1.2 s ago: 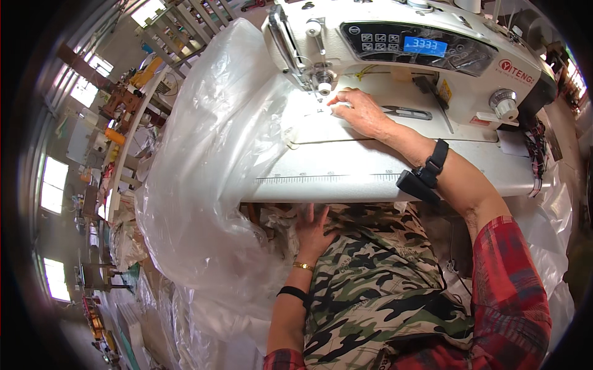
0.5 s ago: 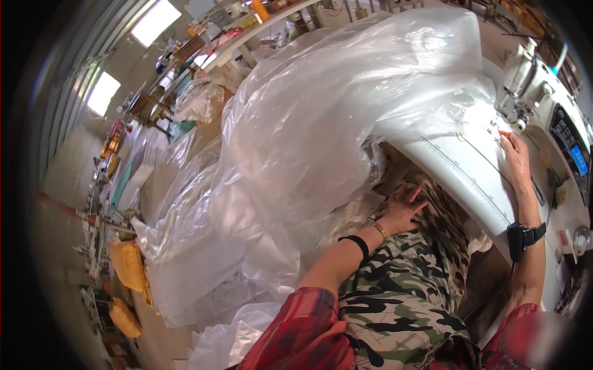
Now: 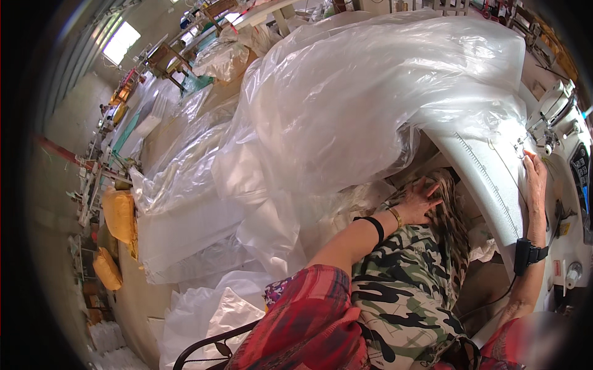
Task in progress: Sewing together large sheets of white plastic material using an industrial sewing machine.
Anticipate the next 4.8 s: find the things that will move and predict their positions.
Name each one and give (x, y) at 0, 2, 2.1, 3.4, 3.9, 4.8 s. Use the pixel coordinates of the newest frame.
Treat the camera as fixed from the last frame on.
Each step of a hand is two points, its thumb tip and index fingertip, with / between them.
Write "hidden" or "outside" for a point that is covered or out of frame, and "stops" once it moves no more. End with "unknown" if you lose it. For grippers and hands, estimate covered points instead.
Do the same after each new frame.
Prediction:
large translucent white plastic sheet: (347, 106) (396, 88) (401, 87) (399, 120) (398, 115) (391, 130)
left hand: (427, 223)/(440, 201) (348, 77)/(335, 73) (342, 77)/(332, 75) (432, 127)/(438, 112) (444, 231)/(441, 215) (435, 235)/(429, 231)
right hand: (527, 157)/(525, 152) (369, 155)/(365, 144) (369, 162)/(363, 152) (410, 235)/(400, 240) (400, 232)/(395, 232) (394, 252)/(402, 249)

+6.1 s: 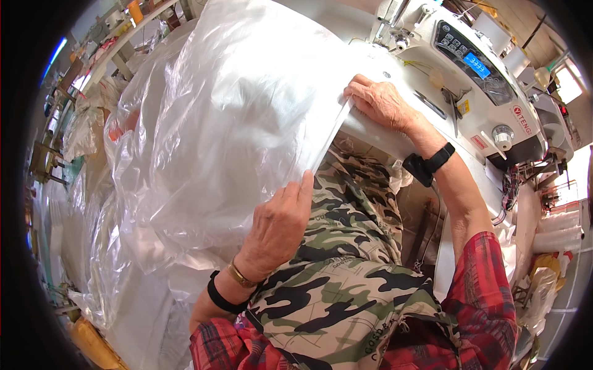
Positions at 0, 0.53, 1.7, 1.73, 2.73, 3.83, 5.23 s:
large translucent white plastic sheet: (227, 129) (239, 108) (259, 62) (258, 61) (246, 81) (243, 85) (260, 104)
left hand: (297, 209)/(304, 177) (291, 210)/(302, 179) (346, 97)/(343, 97) (346, 94)/(343, 93) (282, 72)/(273, 56) unknown
right hand: (360, 100)/(348, 95) (354, 87)/(351, 76) (351, 104)/(349, 88) (352, 103)/(349, 88) (297, 158)/(291, 157) (300, 133)/(291, 144) (290, 217)/(289, 222)

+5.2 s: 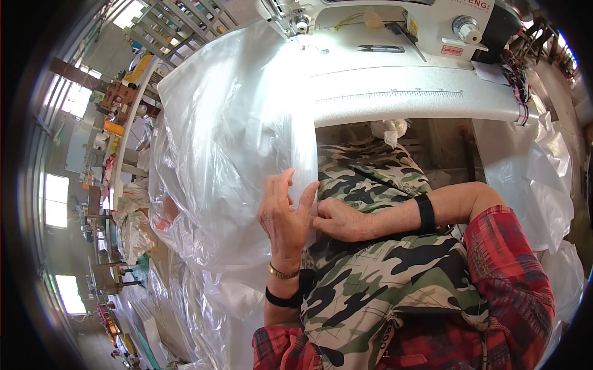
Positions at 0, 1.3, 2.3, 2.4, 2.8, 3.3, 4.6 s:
large translucent white plastic sheet: (232, 153) (225, 169) (228, 120) (227, 118) (217, 113) (223, 114) (228, 133)
left hand: (307, 185)/(294, 174) (309, 217)/(304, 187) (311, 176)/(310, 167) (308, 162)/(308, 155) (298, 109)/(296, 111) (283, 91)/(274, 83) (249, 107)/(238, 98)
right hand: (307, 223)/(312, 226) (305, 96)/(301, 94) (301, 102)/(288, 77) (300, 105)/(286, 75) (301, 96)/(285, 71) (311, 73)/(292, 57) (307, 181)/(317, 198)

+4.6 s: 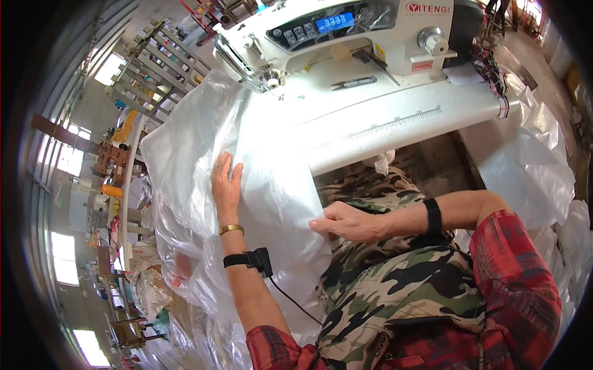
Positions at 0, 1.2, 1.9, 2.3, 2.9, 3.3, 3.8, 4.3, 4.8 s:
large translucent white plastic sheet: (227, 194) (226, 192) (224, 206) (221, 198) (222, 192) (217, 183) (205, 175) (212, 179) (223, 179)
left hand: (241, 163)/(229, 155) (310, 228)/(305, 225) (309, 251)/(302, 225) (309, 252)/(297, 228) (322, 231)/(323, 221) (305, 191)/(304, 189) (294, 137)/(291, 141) (250, 164)/(237, 156) (243, 163)/(231, 155)
right hand: (309, 229)/(322, 242) (318, 261)/(318, 253) (288, 125)/(287, 123) (286, 129)/(284, 123) (287, 136)/(291, 124) (289, 137)/(294, 127) (294, 128)/(291, 122) (295, 130)/(285, 119) (298, 208)/(298, 214)

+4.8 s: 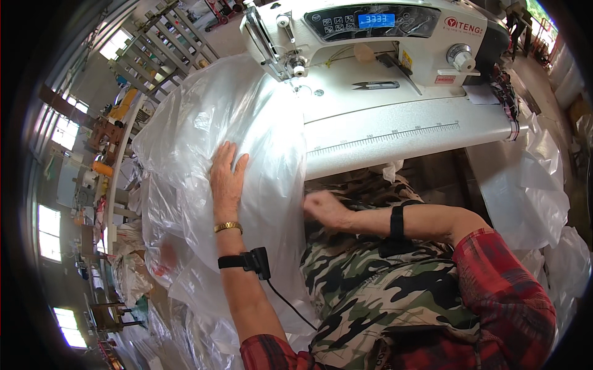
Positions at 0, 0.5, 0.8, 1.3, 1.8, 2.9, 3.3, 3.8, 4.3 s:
large translucent white plastic sheet: (222, 171) (222, 177) (222, 174) (227, 180) (226, 185) (227, 184) (221, 180) (216, 166) (209, 161)
left hand: (246, 157)/(234, 147) (246, 158)/(232, 147) (245, 157)/(232, 147) (238, 161)/(229, 152) (308, 207)/(304, 202) (312, 225)/(306, 210) (319, 221)/(311, 200) (306, 190)/(307, 176) (299, 131)/(298, 133)
right hand: (300, 210)/(299, 216) (295, 211)/(303, 219) (300, 205)/(308, 206) (317, 244)/(321, 253) (316, 251)/(323, 251) (329, 250)/(339, 244) (300, 142)/(299, 121) (297, 140)/(296, 115) (303, 125)/(299, 118)

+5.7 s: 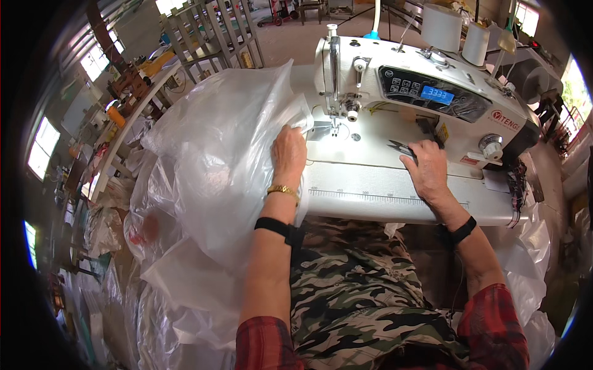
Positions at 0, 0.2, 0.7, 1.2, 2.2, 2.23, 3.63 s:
large translucent white plastic sheet: (218, 171) (216, 171) (214, 172) (215, 174) (220, 225) (222, 226) (239, 223)
black metal thread snips: (404, 149) (399, 149) (347, 143) (329, 131) (404, 133) stops
left hand: (298, 131)/(296, 133) (299, 141)/(300, 134) (302, 140)/(302, 140) (304, 142)/(304, 135) (271, 247)/(269, 236) (263, 266)/(261, 257) (257, 309)/(252, 309)
right hand: (404, 160)/(411, 148) (407, 159)/(408, 157) (338, 150)/(347, 141) (329, 139)/(335, 137) (310, 164)/(305, 152) (308, 162)/(304, 149) (304, 161)/(304, 142)

